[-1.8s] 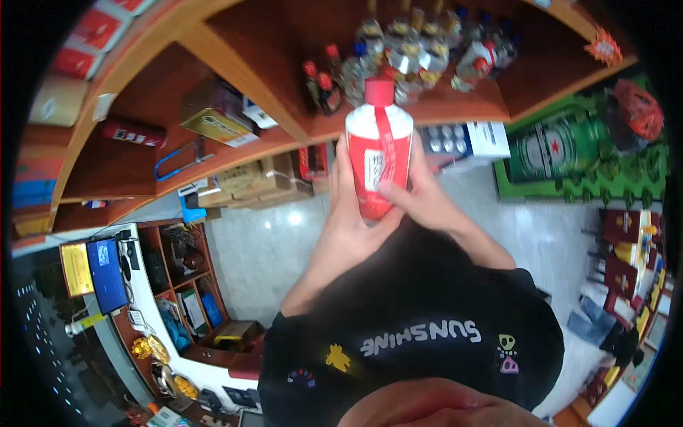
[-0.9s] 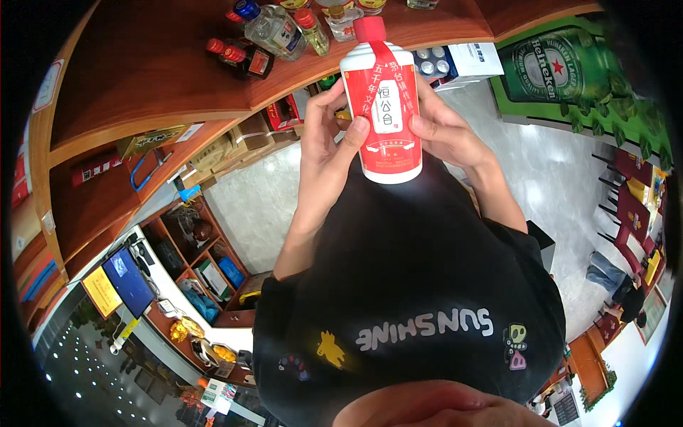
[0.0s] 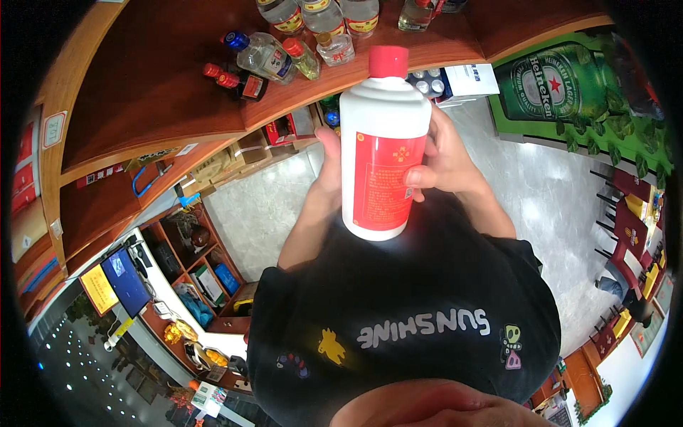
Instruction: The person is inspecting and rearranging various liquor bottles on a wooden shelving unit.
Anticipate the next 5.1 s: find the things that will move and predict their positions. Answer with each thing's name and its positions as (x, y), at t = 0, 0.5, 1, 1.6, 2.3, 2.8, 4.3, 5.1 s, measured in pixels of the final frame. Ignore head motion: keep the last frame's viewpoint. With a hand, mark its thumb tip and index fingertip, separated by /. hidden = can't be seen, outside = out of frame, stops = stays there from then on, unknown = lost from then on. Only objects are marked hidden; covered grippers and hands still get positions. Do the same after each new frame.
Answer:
white liquor bottle with red label: (382, 149) (373, 134) (379, 127) (427, 122) hidden hidden hidden hidden
left hand: (303, 132)/(403, 126) (329, 141)/(373, 123) (339, 125)/(381, 114) (413, 134)/(416, 121) unknown
right hand: (396, 180)/(380, 92) (382, 146)/(370, 85) (391, 119)/(380, 88) (430, 124)/(429, 98) unknown

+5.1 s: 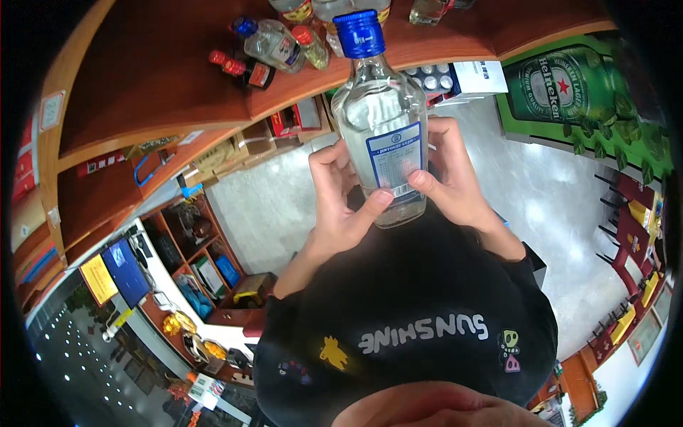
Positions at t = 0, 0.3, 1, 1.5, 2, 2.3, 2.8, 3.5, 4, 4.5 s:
clear glass bottle with blue cap: (382, 128) (375, 138) (382, 141) (386, 153) (388, 151) (367, 143) (296, 164) (145, 212) (112, 179) (135, 119)
left hand: (389, 193)/(346, 146) (382, 200)/(343, 152) (343, 197)/(371, 138) (349, 194)/(389, 155) (350, 195)/(397, 158) (337, 177)/(382, 147) (304, 178)/(304, 153) (169, 198)/(153, 206) (135, 163)/(117, 172) (151, 116)/(139, 126)
right hand: (407, 177)/(413, 126) (406, 186)/(409, 135) (388, 175)/(397, 103) (381, 183)/(403, 118) (382, 189)/(407, 119) (363, 166)/(385, 108) (292, 168)/(293, 130) (157, 226)/(130, 197) (121, 192)/(105, 165) (130, 133)/(131, 109)

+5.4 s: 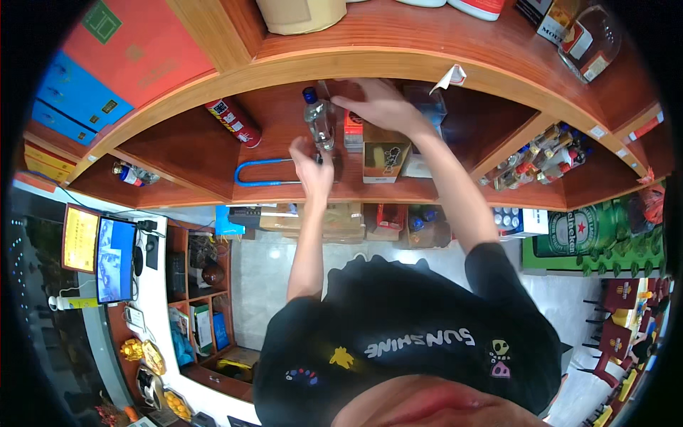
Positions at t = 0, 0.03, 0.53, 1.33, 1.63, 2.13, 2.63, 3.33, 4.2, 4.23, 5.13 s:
gold Moutai box: (384, 152) (384, 152) (381, 150) (485, 260) (517, 264) (538, 277) (555, 244) (536, 216) (564, 213) (563, 213) (559, 209)
left hand: (329, 147)/(302, 139) (339, 152)/(311, 137) (382, 177)/(358, 121) (486, 258)/(473, 207) (529, 246)/(511, 216) (558, 232)/(552, 225) (557, 203)/(560, 198) (533, 216)/(523, 202) (559, 203)/(555, 198) (560, 203)/(555, 198) (560, 210)/(550, 196)
right hand: (336, 102)/(342, 75) (348, 108)/(355, 78) (393, 166)/(384, 117) (515, 254)/(525, 214) (550, 237)/(549, 213) (575, 231)/(565, 214) (569, 282)/(549, 255) (555, 257)/(550, 226) (579, 241)/(571, 219) (578, 242)/(570, 219) (576, 233)/(561, 220)

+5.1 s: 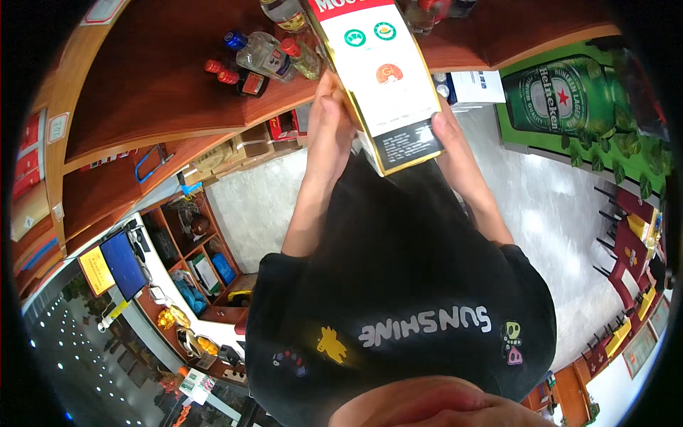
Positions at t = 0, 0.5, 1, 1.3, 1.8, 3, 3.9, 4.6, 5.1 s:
gold Moutai box: (379, 77) (380, 96) (386, 109) (392, 126) (391, 112) (342, 127) (344, 102) (437, 129) (436, 129)
left hand: (325, 94)/(347, 63) (357, 111)/(355, 81) (347, 108)/(364, 88) (337, 108)/(363, 87) (366, 124)/(350, 79) (289, 86)/(323, 60) (336, 126)/(325, 85) (414, 54)/(447, 67) (407, 62)/(445, 99)
right hand: (435, 114)/(416, 90) (426, 141)/(426, 99) (447, 147)/(434, 103) (458, 154)/(442, 100) (439, 126)/(432, 83) (445, 177)/(425, 80) (412, 171)/(416, 97) (469, 162)/(446, 149) (459, 151)/(475, 92)

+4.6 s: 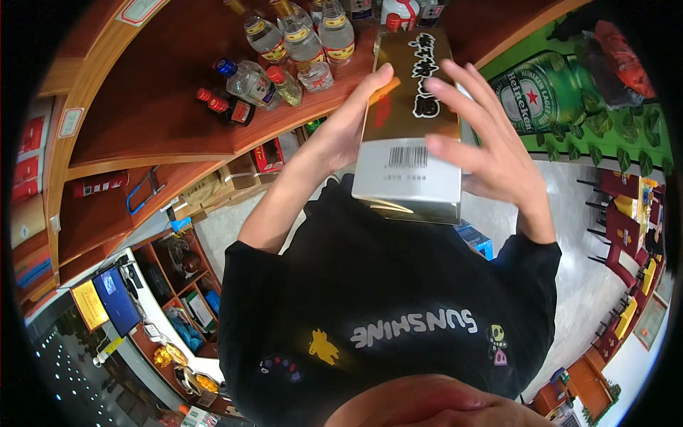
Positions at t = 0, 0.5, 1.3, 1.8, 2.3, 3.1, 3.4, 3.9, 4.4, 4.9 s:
gold Moutai box: (411, 126) (411, 131) (637, 139) hidden hidden hidden hidden hidden hidden hidden
left hand: (385, 65)/(415, 76) (381, 76)/(417, 107) (602, 117)/(585, 53) unknown
right hand: (445, 157)/(420, 139) (435, 151)/(440, 91) (589, 186)/(623, 198) unknown

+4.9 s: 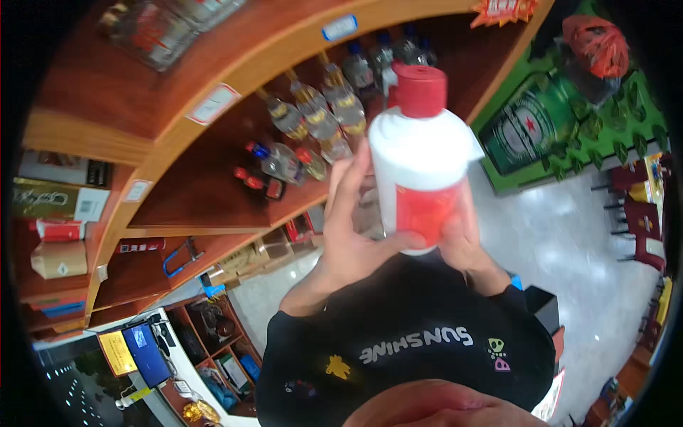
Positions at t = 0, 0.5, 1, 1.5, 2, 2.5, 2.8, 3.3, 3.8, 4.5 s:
white liquor bottle with red label: (419, 165) (376, 186) (338, 195) (335, 213) (349, 208) (350, 214) (350, 212) (347, 208) (378, 198) (374, 188)
left hand: (427, 245)/(362, 141) (393, 230)/(336, 165) (344, 207)/(323, 182) (300, 229)/(344, 172) (335, 246)/(339, 192) (347, 241)/(337, 198) (330, 224)/(341, 194) (311, 208)/(340, 191) (341, 189)/(380, 177) (331, 170)/(373, 162)
right hand: (453, 219)/(435, 150) (404, 203)/(392, 168) (352, 226)/(360, 174) (379, 230)/(359, 213) (375, 253)/(372, 196) (373, 259)/(375, 199) (375, 249)/(375, 197) (392, 225)/(375, 198) (414, 196)/(408, 169) (409, 169)/(404, 147)

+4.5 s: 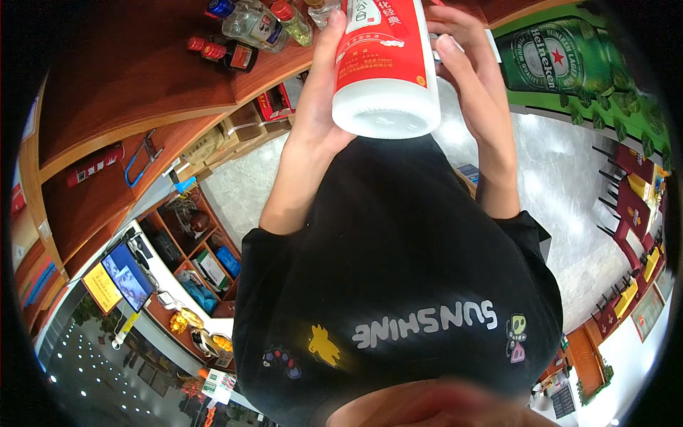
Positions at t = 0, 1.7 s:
white liquor bottle with red label: (384, 51) outside
left hand: (318, 19)/(385, 19) (448, 7)/outside
right hand: (445, 36)/(434, 10) outside

